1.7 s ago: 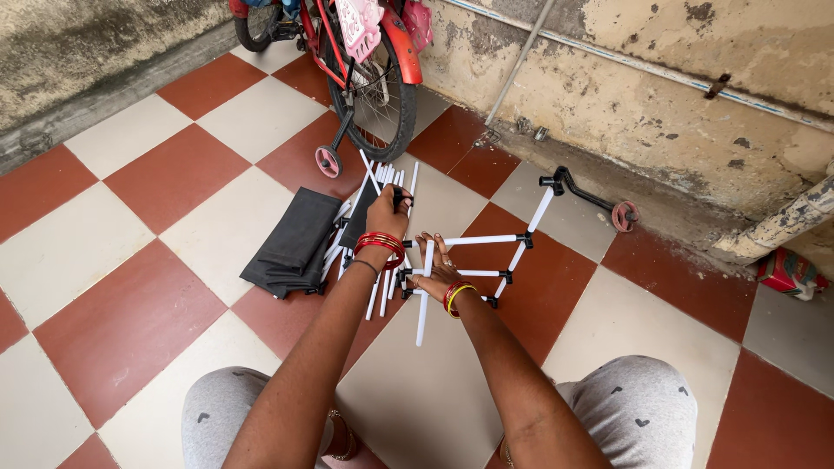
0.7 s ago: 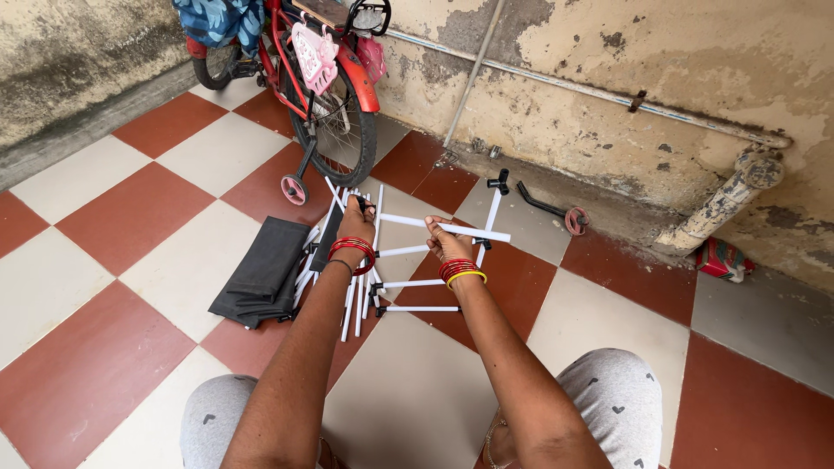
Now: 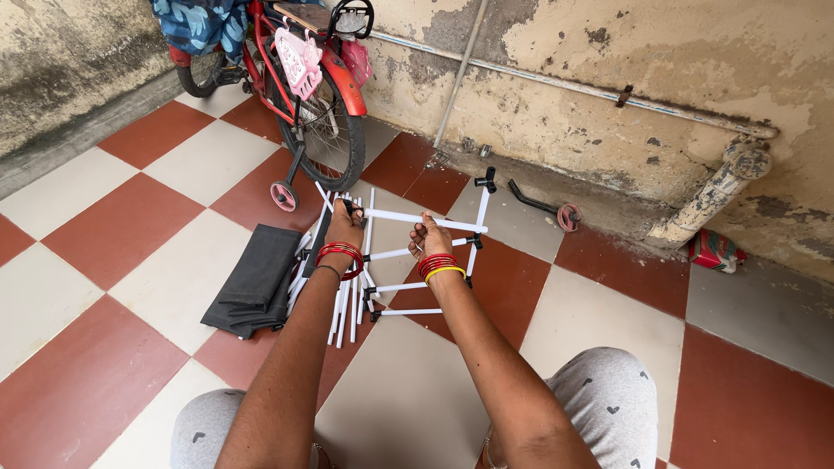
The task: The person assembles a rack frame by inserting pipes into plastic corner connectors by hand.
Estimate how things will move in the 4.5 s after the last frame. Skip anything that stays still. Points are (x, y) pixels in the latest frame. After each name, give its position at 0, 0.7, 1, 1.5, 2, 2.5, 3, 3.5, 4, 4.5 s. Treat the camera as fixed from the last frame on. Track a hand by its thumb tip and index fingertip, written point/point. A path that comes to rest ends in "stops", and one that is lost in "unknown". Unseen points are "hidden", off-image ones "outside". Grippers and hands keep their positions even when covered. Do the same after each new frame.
left hand: (357, 213)/(352, 210) (359, 213)/(352, 210) (358, 212)/(353, 210) (359, 214)/(353, 209) (358, 213)/(352, 208) (359, 214)/(356, 211) (357, 213)/(352, 205) (356, 211)/(353, 204) (348, 212)/(349, 204) (395, 199)/(397, 176)
right hand: (427, 211)/(420, 217) (422, 206)/(419, 215) (418, 206)/(421, 203) (415, 198)/(418, 213) (411, 205)/(415, 194) (406, 199)/(407, 207) (457, 213)/(452, 222) (486, 170)/(490, 150) (493, 196)/(491, 185) (487, 200)/(485, 194)

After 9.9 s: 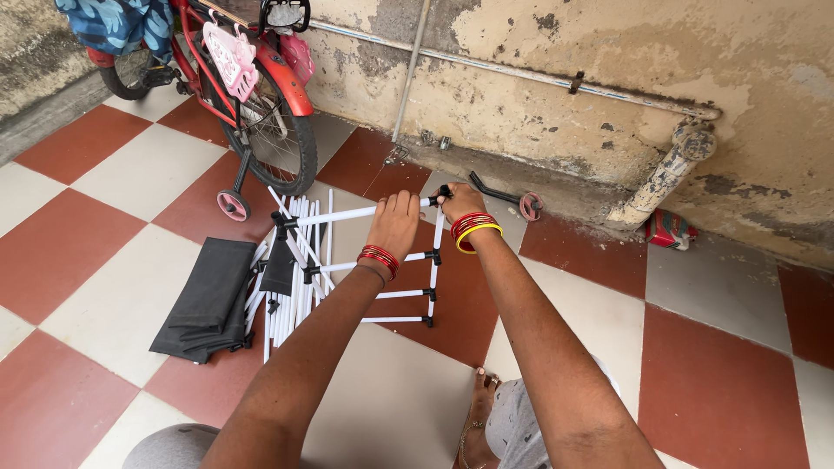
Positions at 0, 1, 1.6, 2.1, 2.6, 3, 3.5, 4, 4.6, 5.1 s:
long white pipe: (362, 211) (354, 215) (356, 216) (359, 216) (363, 213) (363, 210) (365, 208) (369, 206) (372, 200) (384, 196)
left hand: (419, 215)/(415, 201) (407, 214)/(408, 209) (410, 210)/(412, 206) (409, 210)/(410, 208) (264, 202)/(268, 210) (287, 205)/(289, 213) (294, 198)/(288, 202) (296, 198)/(290, 201) (292, 190)/(293, 206) (268, 234)/(271, 230)
right hand: (439, 197)/(436, 199) (436, 198)/(433, 199) (436, 198)/(432, 199) (438, 198)/(433, 198) (438, 196)/(434, 197) (439, 198)/(435, 197) (442, 199)/(436, 198) (424, 221)/(447, 212) (325, 294)/(319, 255) (338, 297)/(318, 254)

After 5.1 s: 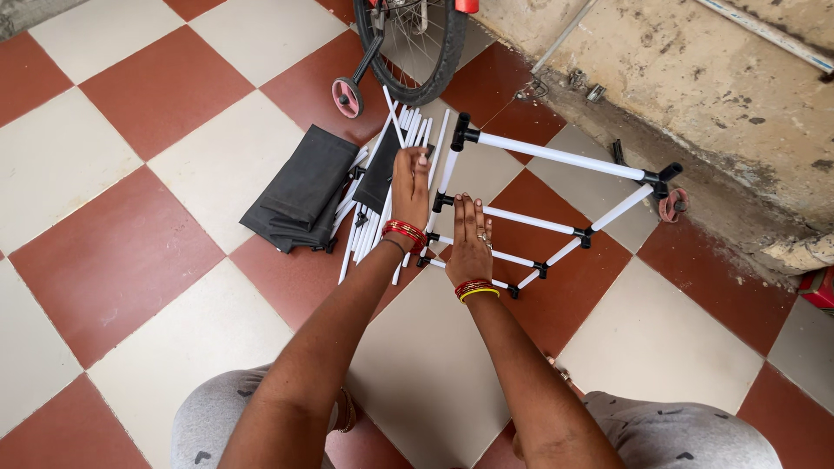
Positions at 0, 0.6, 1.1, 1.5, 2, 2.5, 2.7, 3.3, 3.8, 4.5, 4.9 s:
white pipe rack frame with black connectors: (508, 224) (508, 229) (512, 233) (517, 229) (521, 224) (523, 222) (523, 221) (525, 221) (526, 221) (521, 223) (512, 232)
long white pipe: (560, 156) (579, 169) (593, 182) (615, 177) (625, 171) (614, 150) (615, 151) (626, 152) (617, 156) (576, 155) (555, 171)
short white pipe: hidden hidden hidden hidden hidden hidden hidden hidden hidden (410, 246) (443, 253)
stack of folded black fabric sheets: (301, 189) (301, 189) (301, 189) (301, 189) (288, 185) (267, 173) (280, 174) stops
left hand: (424, 160)/(424, 155) (409, 239)/(415, 233) (384, 263)/(383, 259) (361, 259)/(365, 248) (330, 233)/(324, 218) (321, 235)/(328, 223) (333, 237)/(337, 232) (334, 255)/(330, 243) (343, 277)/(337, 265) (410, 268)/(408, 257) (432, 267)/(434, 259)
right hand: (462, 248)/(459, 196) (461, 243)/(460, 203) (459, 243)/(458, 208) (456, 238)/(463, 208) (460, 232)/(470, 204) (460, 228)/(474, 201) (459, 227)/(473, 200) (463, 231)/(476, 200) (458, 233)/(473, 198) (448, 248)/(473, 196) (429, 246)/(463, 207)

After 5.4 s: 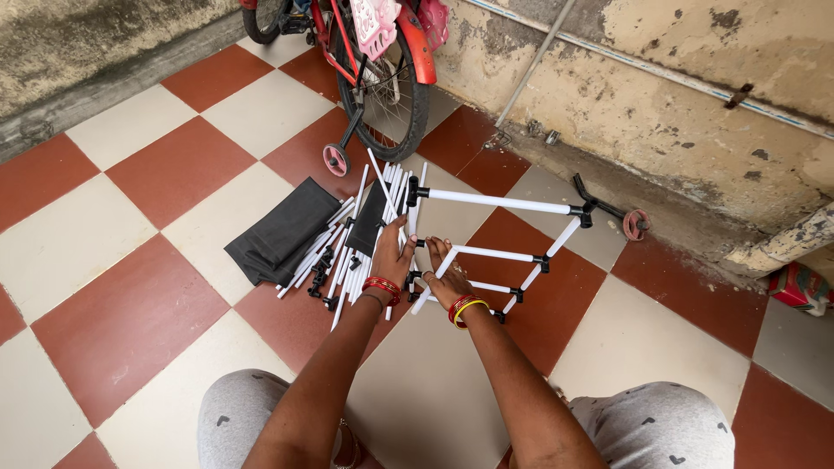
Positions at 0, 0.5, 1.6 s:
long white pipe: (498, 202) (495, 188) (514, 195)
short white pipe: (434, 280) (442, 281) (468, 166)
left hand: (412, 237)/(403, 219) (412, 244)/(414, 231) (413, 267)/(419, 262)
right hand: (428, 276)/(432, 239) (437, 274)/(432, 245) (440, 196)/(447, 195)

